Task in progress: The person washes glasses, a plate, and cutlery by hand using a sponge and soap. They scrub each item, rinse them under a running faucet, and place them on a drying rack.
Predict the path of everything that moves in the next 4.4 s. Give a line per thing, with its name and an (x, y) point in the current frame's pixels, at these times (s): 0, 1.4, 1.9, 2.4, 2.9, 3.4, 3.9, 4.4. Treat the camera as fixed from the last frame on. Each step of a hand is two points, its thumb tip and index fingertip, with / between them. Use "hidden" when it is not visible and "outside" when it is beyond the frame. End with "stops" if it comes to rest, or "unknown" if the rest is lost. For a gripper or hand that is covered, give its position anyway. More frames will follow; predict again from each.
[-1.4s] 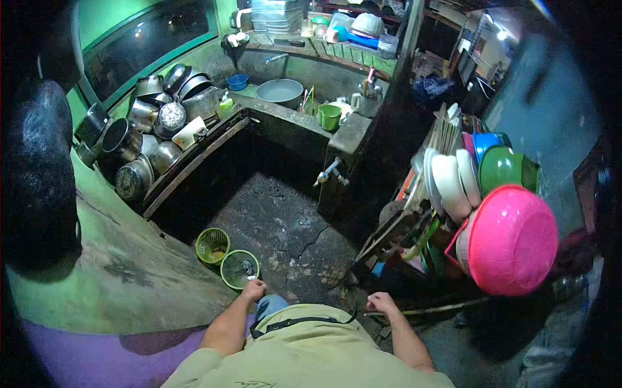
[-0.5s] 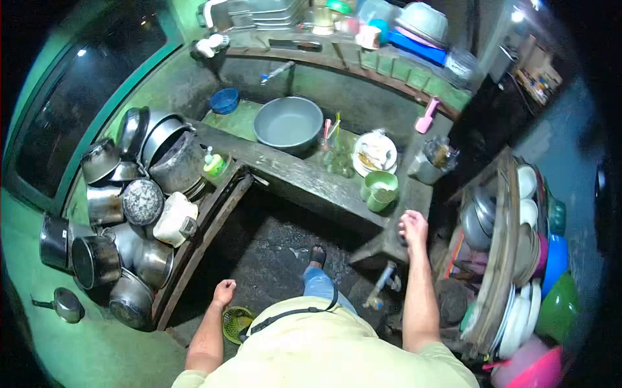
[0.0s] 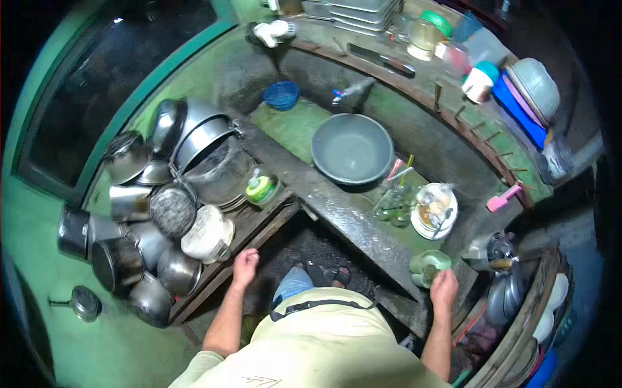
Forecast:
green dish soap pouch: (259, 188) (455, 263) (467, 286) (478, 278) (475, 282) (425, 233) (260, 169) (263, 189)
left hand: (256, 255)/(256, 250) (413, 220)/(420, 195) (344, 195)/(344, 192) (325, 189)/(326, 188) (322, 187)/(323, 185) (342, 203)/(355, 181) (260, 168)/(254, 151) (266, 195)/(256, 174)
right hand: (441, 274)/(442, 275) (465, 268)/(470, 256) (469, 280)/(478, 280) (480, 273)/(489, 272) (475, 281)/(485, 280) (441, 233)/(435, 225) (314, 190)/(321, 188) (414, 286)/(430, 283)

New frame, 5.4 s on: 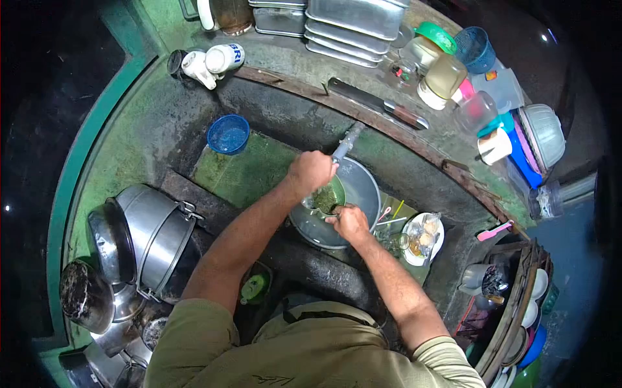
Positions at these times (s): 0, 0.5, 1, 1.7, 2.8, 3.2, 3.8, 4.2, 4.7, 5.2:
green plastic scoop cup: (327, 196) (315, 187) (317, 186) (326, 187) (399, 241) (428, 310) (435, 312) stops
worn green sponge: (325, 200) (313, 191) (307, 188) (313, 185) (398, 242) (429, 312) hidden hidden hidden (429, 311)
bunch of plastic straws: (396, 215) (396, 215) (396, 215) (396, 215) (396, 215) (396, 215) (396, 215) (403, 216) (399, 230) (397, 229)
left hand: (336, 167)/(322, 169) (301, 194)/(291, 184) (305, 202)/(291, 186) (311, 202)/(300, 183) (336, 200)/(334, 198) (316, 166)/(322, 165) (330, 208)/(322, 193) (403, 229)/(402, 202) (404, 243)/(406, 232) (403, 235)/(401, 235)
right hand: (327, 220)/(337, 217) (315, 212)/(324, 205) (306, 188)/(313, 186) (314, 199)/(319, 188) (396, 266)/(396, 262) (420, 327)/(423, 324) (398, 226)/(413, 206) (404, 216)/(406, 216) (412, 233)/(415, 235) (406, 270)/(407, 271)

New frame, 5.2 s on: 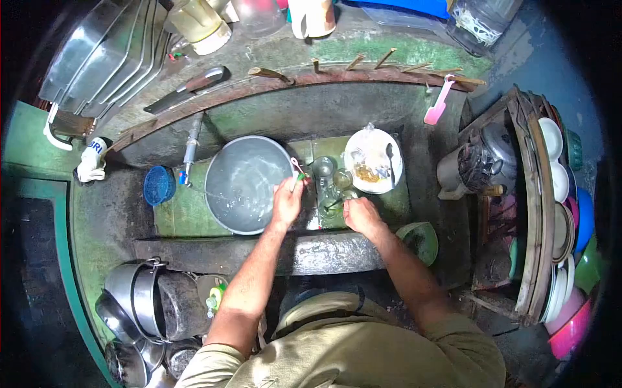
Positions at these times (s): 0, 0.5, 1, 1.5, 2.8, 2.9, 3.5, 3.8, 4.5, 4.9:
bunch of plastic straws: (296, 178) (265, 198) (295, 209) (196, 243) (349, 364) (354, 364) (357, 369) hidden hidden hidden
left hand: (301, 182)/(303, 183) (272, 197)/(280, 198) (300, 224)/(297, 207) (187, 228)/(195, 231) (350, 361)/(351, 359) (354, 360)/(356, 358) (363, 379)/(364, 378) (343, 371)/(339, 368) (274, 343)/(271, 339) (259, 287)/(259, 279)
right hand: (348, 212)/(350, 212) (336, 217)/(337, 205) (303, 207)/(309, 214) (253, 226)/(254, 222) (281, 334)/(289, 329) (283, 335)/(291, 331) (283, 370)/(288, 361) (334, 335)/(339, 324) (336, 203)/(333, 186) (335, 196)/(334, 193)

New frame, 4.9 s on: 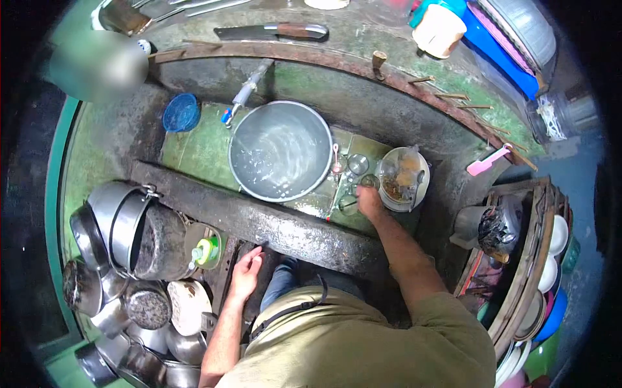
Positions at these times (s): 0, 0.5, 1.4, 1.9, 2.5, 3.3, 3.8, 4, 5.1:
worn green sponge: hidden (410, 271) (410, 271) (410, 271) (405, 265) (398, 256) (395, 260) (402, 269) (364, 221)
bunch of spoons: (352, 202) (312, 207) (315, 199) (352, 219) (290, 210) (306, 242) (323, 248) (323, 243) (345, 241)
left hand: (259, 257)/(260, 249) (311, 196)/(320, 199) (321, 198)/(324, 197) (353, 204)/(358, 211) (292, 215)/(301, 206) (315, 244)/(321, 233) (328, 246)/(337, 242) (328, 241)/(339, 237) (352, 243)/(346, 244)
right hand: (360, 197)/(360, 193) (316, 223)/(315, 216) (362, 216)/(362, 208) (372, 230)/(372, 222) (397, 262)/(403, 254) (393, 257)/(408, 248) (390, 265)/(398, 257) (400, 269)/(406, 263) (377, 203)/(376, 201)

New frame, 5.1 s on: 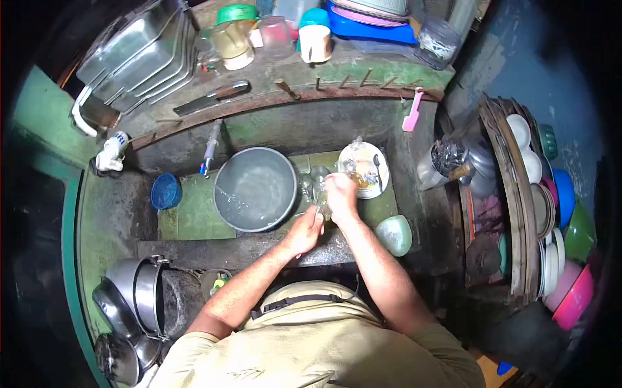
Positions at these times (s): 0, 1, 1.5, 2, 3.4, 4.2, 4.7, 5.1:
worn green sponge: (327, 197) (303, 200) (302, 201) (306, 200) (332, 218) (387, 239) (420, 251) (423, 250)
bunch of spoons: (317, 215) (304, 214) (307, 212) (305, 215) (321, 186) (264, 210) (255, 214) (247, 219)
left hand: (322, 213)/(320, 218) (301, 201)/(305, 196) (308, 209)/(309, 194) (308, 209)/(307, 194) (307, 206)/(305, 203) (244, 192)/(245, 194) (227, 186)/(238, 187) (224, 184)/(233, 186)
right hand: (328, 179)/(328, 179) (304, 174)/(304, 168) (301, 175)/(313, 168) (300, 178)/(306, 174) (312, 194)/(316, 196) (334, 203)/(338, 214) (425, 219)/(422, 232) (429, 220)/(426, 229)

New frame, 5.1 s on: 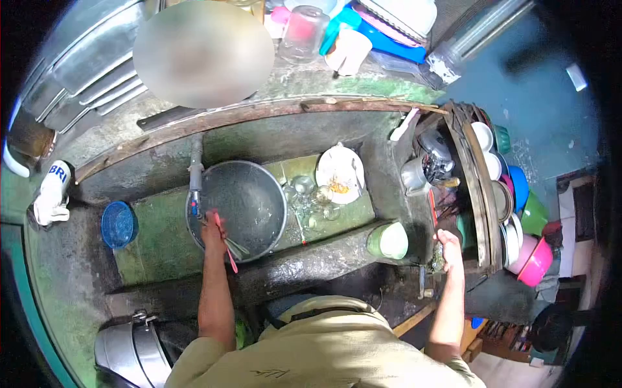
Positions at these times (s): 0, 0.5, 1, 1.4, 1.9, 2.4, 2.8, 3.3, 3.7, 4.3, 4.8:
worn green sponge: (438, 256) (447, 275) (433, 252) (402, 242) (402, 242) hidden hidden hidden hidden (389, 248) (392, 246)
bunch of spoons: (226, 242) (228, 240) (213, 227) (224, 225) (294, 191) (430, 159) (426, 174) (427, 171) hidden hidden hidden
clear drinking glass: (317, 222) (317, 222) (317, 222) (317, 222) (317, 222) (317, 222) (317, 222) (317, 222) (320, 221) (227, 227) (178, 239)
left hand: (206, 212)/(216, 213) (209, 210)/(214, 210) (210, 205)/(211, 202) (258, 193)/(258, 191) (343, 188)/(339, 187) (475, 156)/(470, 156) (466, 182)/(467, 170) (328, 233)/(327, 217) (322, 234)/(316, 232) (235, 224)/(230, 228) (161, 241)/(170, 228)
right hand: (440, 231)/(436, 238) (456, 247)/(450, 253) (437, 227)/(432, 231) (402, 228)/(401, 229) (401, 236)/(400, 236) (396, 237)/(394, 237) (395, 235)/(394, 237) (384, 251)/(383, 237) (380, 249)/(380, 237) (382, 244)/(383, 235) (384, 243)/(388, 235)

